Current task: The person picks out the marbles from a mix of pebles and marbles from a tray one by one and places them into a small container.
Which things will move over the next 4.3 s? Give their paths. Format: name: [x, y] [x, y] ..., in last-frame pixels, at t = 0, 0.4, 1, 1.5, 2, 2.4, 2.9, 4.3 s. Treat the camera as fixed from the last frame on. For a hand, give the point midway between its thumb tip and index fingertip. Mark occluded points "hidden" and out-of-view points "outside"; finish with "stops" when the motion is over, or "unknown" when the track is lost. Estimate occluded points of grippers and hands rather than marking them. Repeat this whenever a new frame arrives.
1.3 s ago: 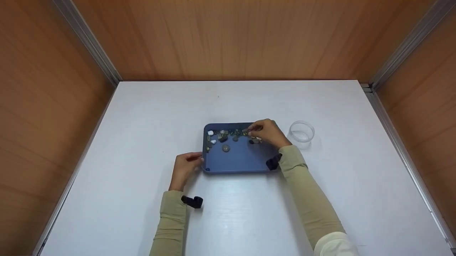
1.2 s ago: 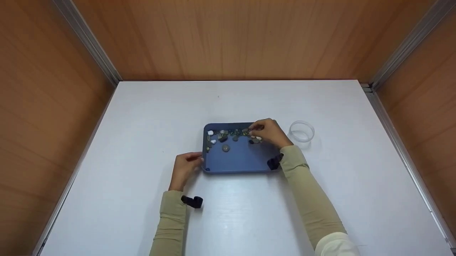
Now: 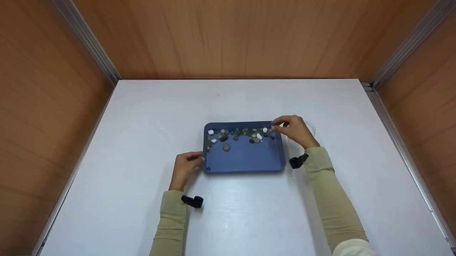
blue glass marble: [272, 126] [282, 124] [293, 124] [295, 126] [294, 127] [285, 140] [285, 140] hidden
right hand: [269, 126] [279, 125] [290, 125] [292, 126] [292, 129] [293, 128] [293, 129] [266, 124]

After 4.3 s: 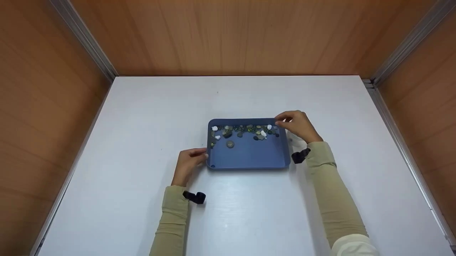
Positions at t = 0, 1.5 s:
right hand: [272, 122] [252, 129]

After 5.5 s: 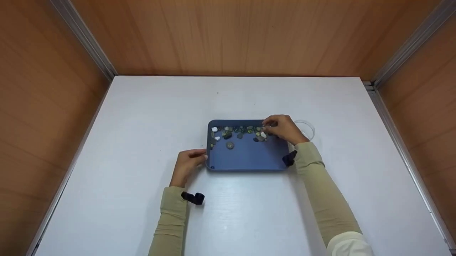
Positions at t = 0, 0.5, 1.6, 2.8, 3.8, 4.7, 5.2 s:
blue-green glass marble: [264, 126] [269, 125] [284, 124] [295, 127] [302, 138] hidden hidden
right hand: [260, 127] [266, 126] [280, 125] [292, 128] [295, 127] [289, 125] [280, 124]

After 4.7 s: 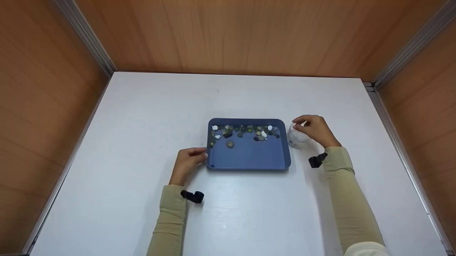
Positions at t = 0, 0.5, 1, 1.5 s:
right hand: [290, 125] [281, 123] [272, 123] [264, 124]

